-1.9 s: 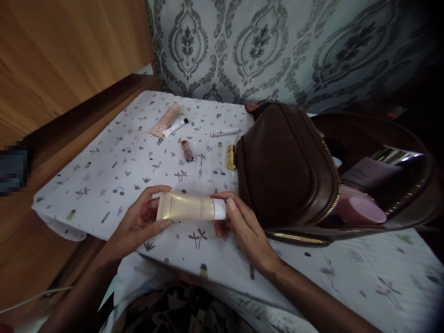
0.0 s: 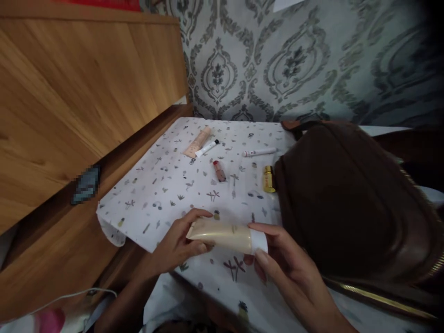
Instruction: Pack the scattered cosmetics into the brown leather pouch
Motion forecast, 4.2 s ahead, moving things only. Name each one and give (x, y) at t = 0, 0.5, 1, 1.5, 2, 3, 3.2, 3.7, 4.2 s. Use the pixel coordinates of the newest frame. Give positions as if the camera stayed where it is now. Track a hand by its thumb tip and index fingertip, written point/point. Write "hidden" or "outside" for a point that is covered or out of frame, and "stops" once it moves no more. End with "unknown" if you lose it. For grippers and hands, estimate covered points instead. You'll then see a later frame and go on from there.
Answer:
cream-gold tube with white cap: (228, 236) (222, 243) (223, 240) (234, 245) (242, 230) hidden hidden outside outside
left hand: (209, 244)/(212, 214) (207, 235)/(208, 221) (210, 245)/(206, 219) (238, 248)/(226, 224) (252, 247)/(253, 219) (440, 328)/outside (404, 305)/outside (321, 255)/outside (320, 256)/outside

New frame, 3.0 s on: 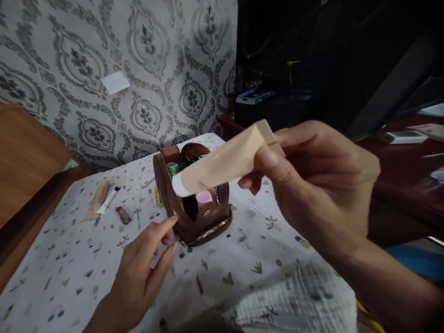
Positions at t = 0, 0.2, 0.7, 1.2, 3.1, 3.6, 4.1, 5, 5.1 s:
cream-gold tube with white cap: (222, 164) (202, 166) (187, 188) (187, 188) hidden (181, 189) stops
small pink lip gloss with red end: (123, 215) (123, 215) (123, 215) (123, 215) (123, 215) (123, 215) (121, 222) (115, 238) (110, 239)
left hand: (170, 242)/(178, 218) (177, 238)/(189, 218) (170, 235)/(187, 217) (171, 236)/(186, 215) (175, 241)/(189, 222) (178, 242)/(189, 226) (135, 211)/(133, 195) (110, 250)/(114, 237) (111, 248)/(113, 237)
right hand: (248, 155)/(253, 162) (216, 151)/(219, 163) (188, 175)/(192, 185) (194, 174)/(205, 183) unknown

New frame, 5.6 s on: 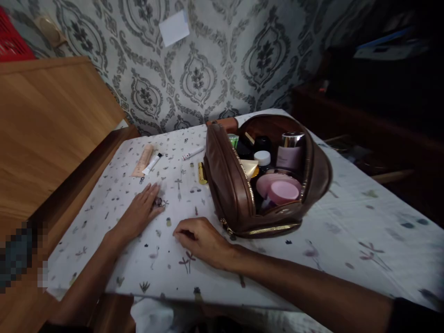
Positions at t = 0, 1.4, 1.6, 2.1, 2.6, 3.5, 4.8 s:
small pink lip gloss with red end: (156, 201) (178, 216) (180, 213) (182, 211) (180, 214) (222, 208) (252, 195)
left hand: (162, 207)/(160, 187) (174, 197)/(173, 214) (181, 190)/(177, 207) (174, 191)/(177, 205) (172, 193)/(174, 208) unknown
right hand: (177, 235)/(177, 244) (178, 223)/(176, 214) (180, 222)/(179, 212) (183, 218)/(183, 212) (181, 221)/(182, 215) (247, 223)/(233, 198) (260, 192)/(263, 196)

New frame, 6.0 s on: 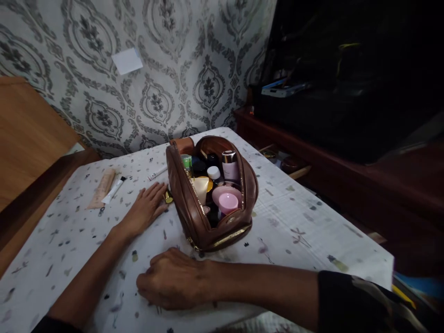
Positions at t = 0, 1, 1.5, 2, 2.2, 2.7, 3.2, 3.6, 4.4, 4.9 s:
shiny gold cosmetic bottle: hidden (152, 222) (142, 230) (139, 238) (138, 235) (138, 225) stops
right hand: (147, 293)/(149, 290) (151, 265)/(150, 268) (144, 254)/(145, 244) (143, 247)/(150, 253) (141, 236)/(149, 242) (145, 221)/(148, 223) (146, 220)/(151, 219) (144, 222)/(148, 220) (147, 220)/(150, 219) (144, 226)/(149, 219)

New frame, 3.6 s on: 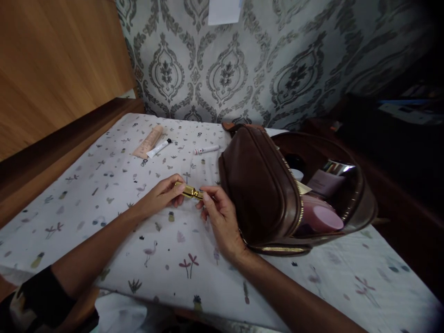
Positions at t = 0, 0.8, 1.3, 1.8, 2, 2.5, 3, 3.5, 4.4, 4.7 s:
left hand: (188, 183)/(185, 192) (187, 180)/(184, 189) (186, 180)/(183, 187) (187, 185)/(186, 186) (186, 185)/(186, 185) (186, 187)/(187, 185) (186, 188)/(187, 184) (186, 189)/(187, 184) (187, 190)/(189, 188) (190, 201)/(190, 193)
right hand: (203, 192)/(200, 192) (204, 191)/(201, 191) (200, 196)/(201, 191) (201, 192)/(199, 191) (197, 195)/(200, 198) (198, 193)/(199, 202) (196, 196)/(201, 193) (199, 194)/(199, 200) (201, 192)/(201, 212) (200, 198)/(198, 207)

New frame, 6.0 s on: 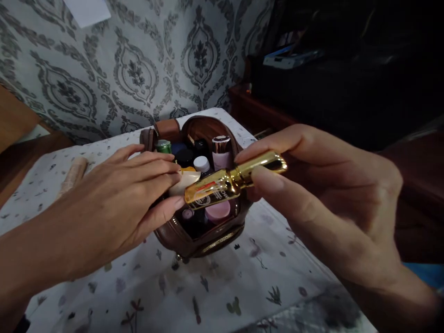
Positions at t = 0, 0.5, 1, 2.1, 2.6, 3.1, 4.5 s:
cream-gold tube with white cap: (185, 181) (185, 181) (185, 181) (193, 183) (179, 196) (183, 192) (183, 189)
shiny gold cosmetic bottle: (232, 181) (201, 207) (192, 191) (251, 139) (228, 182) (204, 208) (192, 225)
left hand: (180, 204)/(191, 194) (150, 217)/(174, 193) (148, 216)/(168, 196) (198, 182)/(189, 189) (173, 191)/(173, 197) (172, 184)/(164, 199) (171, 180)/(171, 192)
right hand: (250, 163)/(237, 162) (207, 206)/(211, 217) (198, 189)/(198, 191) (224, 167)/(231, 129) (227, 201)/(227, 173) (200, 212)/(203, 208) (199, 180)/(207, 203)

